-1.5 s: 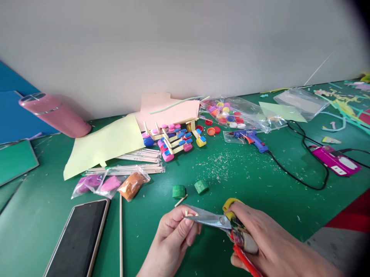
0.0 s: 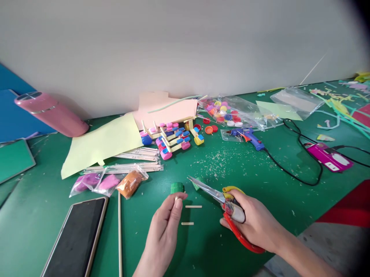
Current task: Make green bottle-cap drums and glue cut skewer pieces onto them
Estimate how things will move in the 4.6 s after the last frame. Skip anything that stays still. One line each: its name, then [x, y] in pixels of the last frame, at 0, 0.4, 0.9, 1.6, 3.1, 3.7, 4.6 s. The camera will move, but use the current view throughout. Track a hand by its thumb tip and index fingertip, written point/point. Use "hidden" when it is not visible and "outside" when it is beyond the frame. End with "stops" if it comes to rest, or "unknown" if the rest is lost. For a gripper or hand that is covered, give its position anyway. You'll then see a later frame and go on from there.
red and yellow scissors: [230, 207] [228, 217] [227, 220] [228, 225] [228, 223] [230, 224] [231, 227]
short wooden skewer piece: [176, 201] [182, 203] [183, 209] [183, 214] [185, 212] [188, 213] [190, 215]
left hand: [182, 202]/[188, 199] [181, 204]/[189, 209] [188, 210]/[195, 215] [187, 214]/[199, 227] [190, 215]/[201, 227] stops
right hand: [222, 219]/[226, 206] [228, 235]/[230, 219] [227, 240]/[227, 222] [224, 250]/[232, 231] [224, 243]/[230, 225] [231, 247]/[232, 228] [227, 242]/[232, 230]

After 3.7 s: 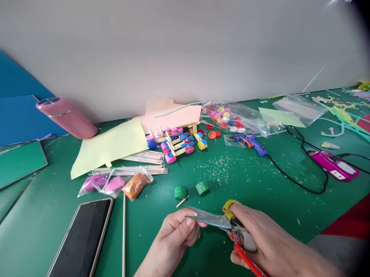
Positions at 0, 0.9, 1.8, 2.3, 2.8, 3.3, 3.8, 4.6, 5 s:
red and yellow scissors: [234, 229] [235, 232] [243, 217] [240, 233] [241, 235] [241, 235] [253, 183] stops
short wooden skewer piece: [194, 215] [195, 218] [198, 218] [199, 224] [198, 224] [201, 223] [166, 195] [168, 196] [184, 199]
left hand: [193, 217]/[205, 229] [196, 218]/[206, 231] [196, 217]/[208, 233] [198, 226]/[210, 237] [199, 228]/[210, 238] [200, 225]/[213, 239] [170, 199]/[170, 186] [171, 198]/[171, 196] [186, 203]/[189, 196]
right hand: [236, 253]/[236, 233] [231, 248]/[236, 236] [236, 232]/[246, 224] [242, 256]/[243, 237] [239, 261]/[245, 240] [234, 251]/[246, 243] [257, 192]/[258, 181] [205, 216]/[198, 218] [192, 206]/[194, 205]

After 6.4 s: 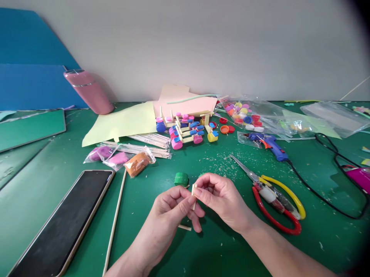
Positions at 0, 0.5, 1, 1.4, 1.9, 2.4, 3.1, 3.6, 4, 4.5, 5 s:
short wooden skewer piece: [193, 192] [195, 200] [197, 199] [195, 194] [194, 194] [197, 206] [196, 206] [196, 202] [197, 197] [199, 199] [192, 194]
short wooden skewer piece: [195, 199] [198, 206] [200, 204] [198, 198] [198, 198] [200, 208] [199, 208] [199, 206] [201, 198] [203, 199] [193, 197]
left hand: [197, 196]/[197, 207] [199, 198]/[199, 211] [202, 201]/[201, 214] [202, 201]/[200, 212] [202, 201]/[200, 213] [200, 201]/[200, 217] [200, 201]/[198, 216] [202, 204]/[200, 216] [206, 208]/[202, 217] [203, 209]/[208, 215] [186, 204]/[195, 195]
right hand: [193, 190]/[195, 193] [193, 191]/[199, 198] [194, 191]/[200, 198] [192, 197]/[198, 199] [193, 197]/[198, 199] [193, 193]/[200, 200] [193, 194]/[201, 198] [193, 195]/[200, 200] [195, 199]/[200, 201] [195, 202]/[201, 207] [195, 200]/[200, 205]

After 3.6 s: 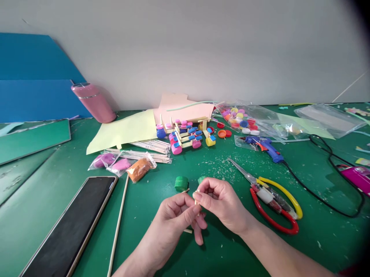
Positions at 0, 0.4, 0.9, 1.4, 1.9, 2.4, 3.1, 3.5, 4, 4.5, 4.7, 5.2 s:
short wooden skewer piece: [195, 203] [196, 199] [198, 200] [192, 196] [192, 205] [195, 199] [193, 201] [193, 201] [193, 202] [192, 201] [193, 203] [195, 199]
short wooden skewer piece: [198, 206] [199, 199] [201, 200] [193, 198] [193, 208] [194, 207] [194, 210] [194, 209] [193, 209] [193, 208] [194, 209] [197, 203]
left hand: [201, 205]/[199, 216] [204, 208]/[201, 217] [202, 210]/[207, 216] [186, 206]/[195, 197] [198, 207]/[202, 210] [200, 202]/[202, 215] [196, 201]/[201, 212] [197, 200]/[201, 211] [198, 202]/[201, 210] [197, 203]/[201, 210] [197, 203]/[202, 211] [201, 206]/[203, 211]
right hand: [192, 197]/[200, 202] [194, 200]/[199, 202] [194, 203]/[200, 208] [195, 202]/[200, 206] [199, 201]/[204, 210] [196, 198]/[196, 206] [194, 199]/[195, 205] [194, 199]/[196, 205] [194, 199]/[195, 204] [194, 198]/[194, 203] [194, 199]/[196, 206] [195, 200]/[196, 207]

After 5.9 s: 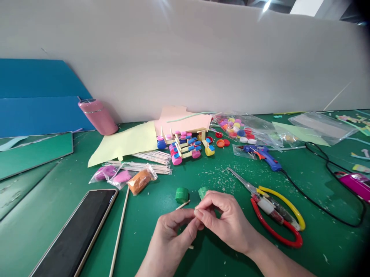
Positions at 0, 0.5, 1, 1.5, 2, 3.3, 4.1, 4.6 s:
red and yellow scissors: [261, 199] [261, 199] [261, 199] [261, 200] [256, 218] [244, 235] stops
short wooden skewer piece: [196, 211] [192, 211] [189, 210] [182, 209] [188, 210] [198, 215] stops
left hand: [205, 219]/[208, 221] [202, 215]/[206, 218] [193, 208]/[197, 211] [189, 205]/[191, 208] [194, 211]/[197, 214] [201, 223]/[204, 221] [201, 223]/[205, 222] [202, 225]/[207, 224]
right hand: [197, 212]/[198, 222] [194, 212]/[193, 220] [208, 206]/[202, 201] [269, 212]/[266, 195] [256, 241]/[252, 205] [249, 253]/[240, 226] [247, 265]/[241, 231] [250, 276]/[247, 239]

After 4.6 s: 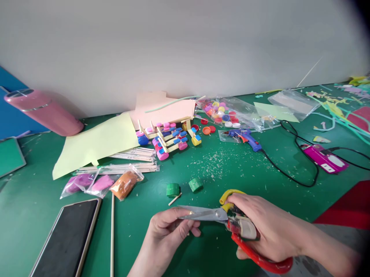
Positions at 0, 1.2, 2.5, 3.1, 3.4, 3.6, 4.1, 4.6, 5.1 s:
red and yellow scissors: [232, 221] [223, 230] [222, 231] [222, 236] [222, 233] [222, 234] [228, 238] [230, 239] [225, 232]
short wooden skewer piece: [191, 215] [185, 211] [184, 213] [184, 213] [184, 213] [185, 214] [189, 222] [191, 223] [183, 210]
left hand: [195, 222]/[199, 220] [185, 217]/[192, 228] [181, 222]/[189, 229] [181, 222]/[189, 222] [183, 221]/[187, 237] [185, 222]/[191, 236] [188, 226]/[196, 243] [190, 228]/[197, 246] [187, 217]/[191, 226]
right hand: [238, 251]/[234, 222] [229, 257]/[221, 226] [222, 245]/[223, 231] [227, 251]/[223, 241] [222, 243]/[223, 238] [224, 248]/[221, 233] [231, 252]/[230, 240] [235, 252]/[231, 243] [228, 243]/[227, 237]

